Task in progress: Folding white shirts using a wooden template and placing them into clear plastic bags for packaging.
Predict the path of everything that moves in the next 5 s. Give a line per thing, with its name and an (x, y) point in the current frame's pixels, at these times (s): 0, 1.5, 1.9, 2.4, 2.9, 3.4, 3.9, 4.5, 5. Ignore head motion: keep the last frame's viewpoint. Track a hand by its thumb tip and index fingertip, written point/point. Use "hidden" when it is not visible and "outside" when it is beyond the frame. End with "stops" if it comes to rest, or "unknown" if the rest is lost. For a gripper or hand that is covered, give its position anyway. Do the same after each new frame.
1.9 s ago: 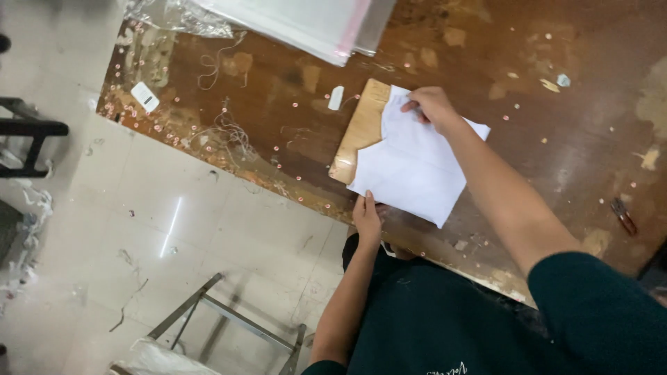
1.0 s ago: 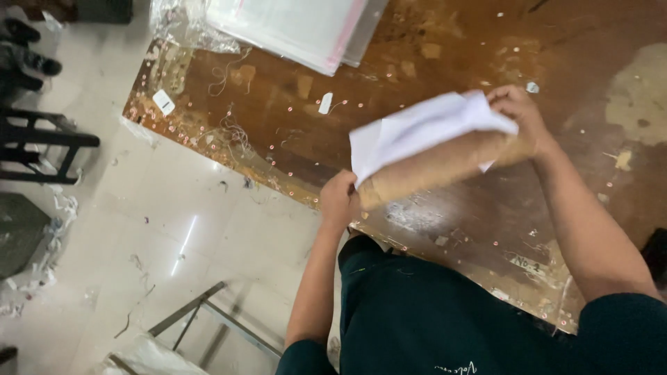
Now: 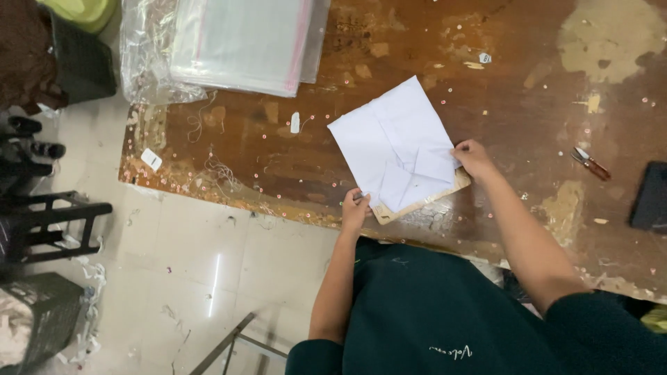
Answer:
white shirt: (394, 144) (409, 138) (403, 144) (427, 158) (418, 161) (413, 147) (510, 184) (513, 203) (513, 208)
wooden folding board: (415, 190) (551, 152) (525, 66) stops
clear plastic bag: hidden hidden hidden hidden (246, 7) outside (381, 63) (401, 111) (391, 108)
few loose clear plastic bags: hidden hidden hidden hidden hidden hidden (386, 107) (332, 159) (292, 148)
left hand: (367, 194)/(361, 191) (378, 177)/(369, 167) (394, 189)/(371, 189) (411, 186)/(401, 163) (328, 96)/(324, 88) (302, 60)/(303, 50) (348, 173)/(352, 164) (302, 151)/(297, 131) (288, 149)/(279, 134)
right hand: (454, 152)/(458, 149) (571, 198)/(577, 193) (444, 134)/(462, 121) (435, 165)/(452, 150) (408, 153)/(423, 158) (405, 138)/(422, 148) (503, 186)/(516, 194) (507, 201)/(516, 206) (503, 205)/(515, 211)

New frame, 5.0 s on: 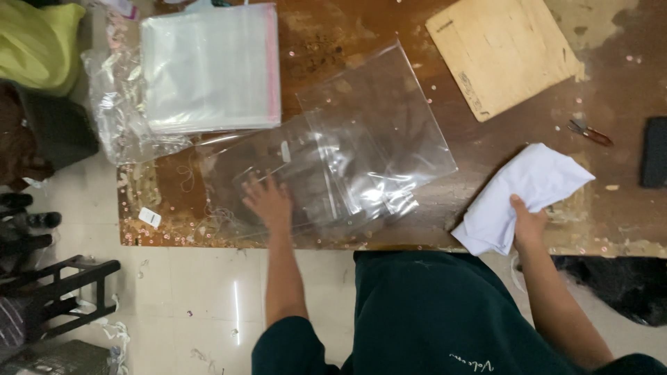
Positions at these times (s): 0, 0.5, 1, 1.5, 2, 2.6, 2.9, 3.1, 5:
white shirt: (521, 195) (519, 195) (520, 191) (559, 200) (544, 206) (548, 216) (555, 212) (540, 196) (448, 166)
clear plastic bag: (377, 120) (358, 126) (337, 129) (353, 135) (376, 164) (399, 161) (394, 158) (408, 152) (444, 170)
few loose clear plastic bags: (287, 179) (269, 181) (256, 186) stops
left hand: (283, 184)/(270, 171) (350, 219)/(338, 191) (390, 170)/(376, 150) (357, 193)/(351, 177) (400, 192)/(392, 181) (476, 205)/(470, 184) (470, 176)/(467, 153) (469, 167)/(475, 155) (420, 229)/(410, 212)
right hand: (511, 194)/(523, 196) (514, 194)/(529, 198) (509, 191)/(524, 197) (553, 201)/(567, 199) (541, 205)/(548, 202) (543, 215)/(547, 219) (548, 211)/(554, 218) (532, 209)/(538, 202) (416, 233)/(407, 220)

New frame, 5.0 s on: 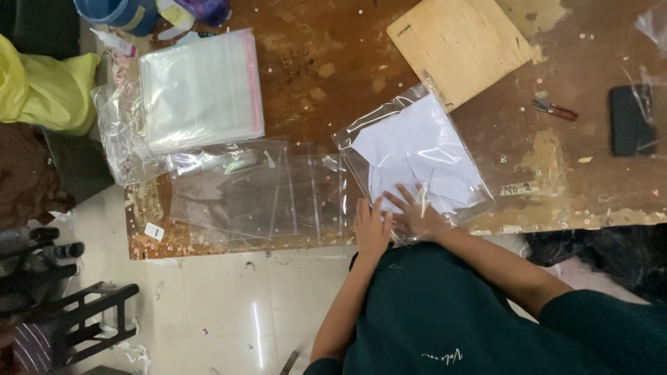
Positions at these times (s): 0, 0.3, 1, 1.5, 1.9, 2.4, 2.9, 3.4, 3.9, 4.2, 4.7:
white shirt: (415, 156) (404, 151) (392, 142) (380, 146) (383, 123) (390, 144) (372, 129) (371, 132) (371, 135) (369, 131) (368, 129)
clear plastic bag: (414, 161) (400, 154) (387, 143) (382, 149) (383, 127) (390, 151) (380, 141) (375, 142) (376, 144) (373, 140) (372, 138)
left hand: (390, 215)/(381, 201) (397, 210)/(391, 195) (412, 221)/(404, 194) (366, 194)/(352, 197) (419, 156)/(413, 143) (369, 221)/(347, 196) (359, 213)/(350, 201) (356, 217)/(364, 215) (353, 208)/(358, 209) stops
right hand: (393, 223)/(383, 210) (373, 183)/(383, 161) (352, 177)/(345, 162) (399, 186)/(396, 165) (405, 168)/(396, 165) (432, 214)/(436, 202) (420, 207)/(424, 187) (367, 227)/(366, 223) (375, 222)/(370, 217) (366, 225)/(364, 221) (400, 219)/(398, 217)

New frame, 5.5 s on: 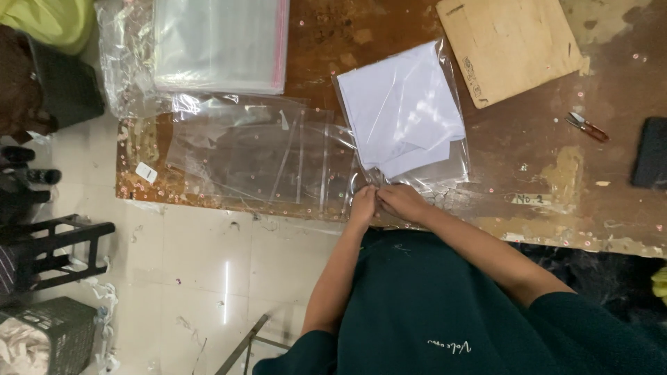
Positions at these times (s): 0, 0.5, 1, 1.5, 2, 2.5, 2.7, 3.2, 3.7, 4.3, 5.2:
white shirt: (401, 108) (399, 110) (397, 112) (399, 115) (409, 104) outside (486, 1) (645, 200) outside stops
clear plastic bag: (402, 119) (406, 115) (413, 110) (414, 115) (425, 98) outside outside (666, 220) outside stops
left hand: (372, 187)/(376, 189) (344, 187)/(347, 183) (353, 199)/(355, 195) (356, 169)/(347, 165) (382, 175)/(391, 169) (349, 134)/(344, 121) (359, 143)/(355, 130) (353, 179)/(352, 160) (404, 209)/(418, 198) outside outside
right hand: (381, 206)/(383, 203) (643, 174)/(635, 168) (460, 187)/(449, 181) (455, 153)/(458, 152) (415, 181)/(409, 154) outside outside (445, 169)/(441, 159) (471, 231)/(472, 223) outside outside

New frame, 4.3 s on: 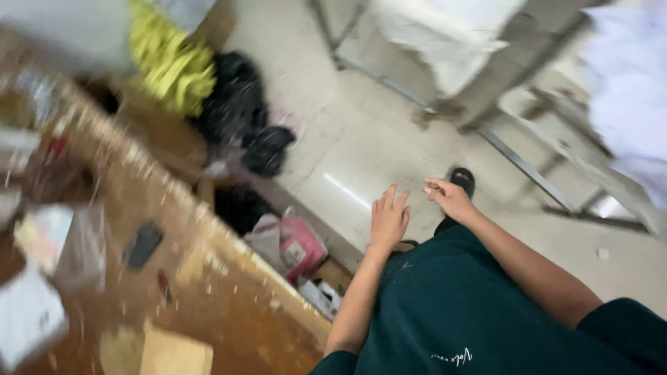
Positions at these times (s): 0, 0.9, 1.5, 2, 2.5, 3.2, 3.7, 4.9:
white shirt: hidden outside outside outside (408, 145) (223, 254) outside (240, 357)
left hand: (407, 209)/(408, 194) (631, 123)/(666, 125) outside (653, 81)/outside (345, 205)/(350, 201) (264, 322)/(282, 325) outside outside
right hand: (427, 190)/(424, 182) outside outside outside (512, 93)/(501, 91) (141, 233)/(134, 239) outside (193, 351)/(171, 356)

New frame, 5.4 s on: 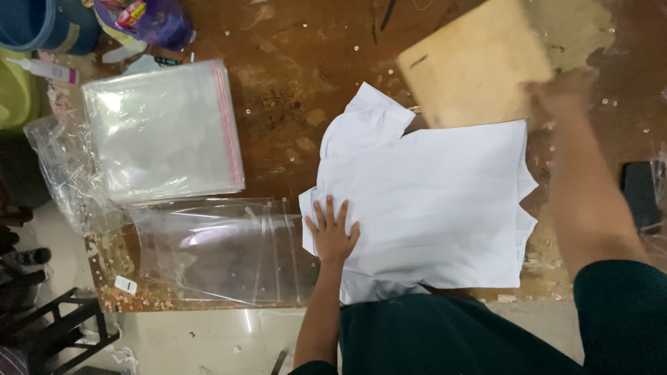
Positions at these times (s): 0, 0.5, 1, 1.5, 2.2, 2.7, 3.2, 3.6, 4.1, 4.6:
wooden folding board: (477, 68) (447, 110) (348, 211) stops
white shirt: (419, 203) (419, 203) (419, 203) (419, 203) (419, 203) (419, 203) (436, 212) (441, 198) (435, 187) (432, 181)
left hand: (357, 221)/(346, 199) (330, 220)/(325, 203) (335, 264)/(330, 245) (340, 266)/(334, 247) (368, 290)/(359, 270) (356, 319)/(348, 310) (391, 326)/(371, 311) (358, 252)/(361, 238) (376, 275)/(379, 255) (365, 195)/(359, 186)
right hand: (524, 82)/(583, 71) (540, 95)/(545, 87) (361, 191)/(358, 173) (497, 295)/(518, 287) (512, 287)/(538, 284) (520, 288)/(540, 291) (522, 279)/(532, 275) (509, 268)/(524, 256) (473, 265)/(479, 249) (517, 195)/(530, 181)

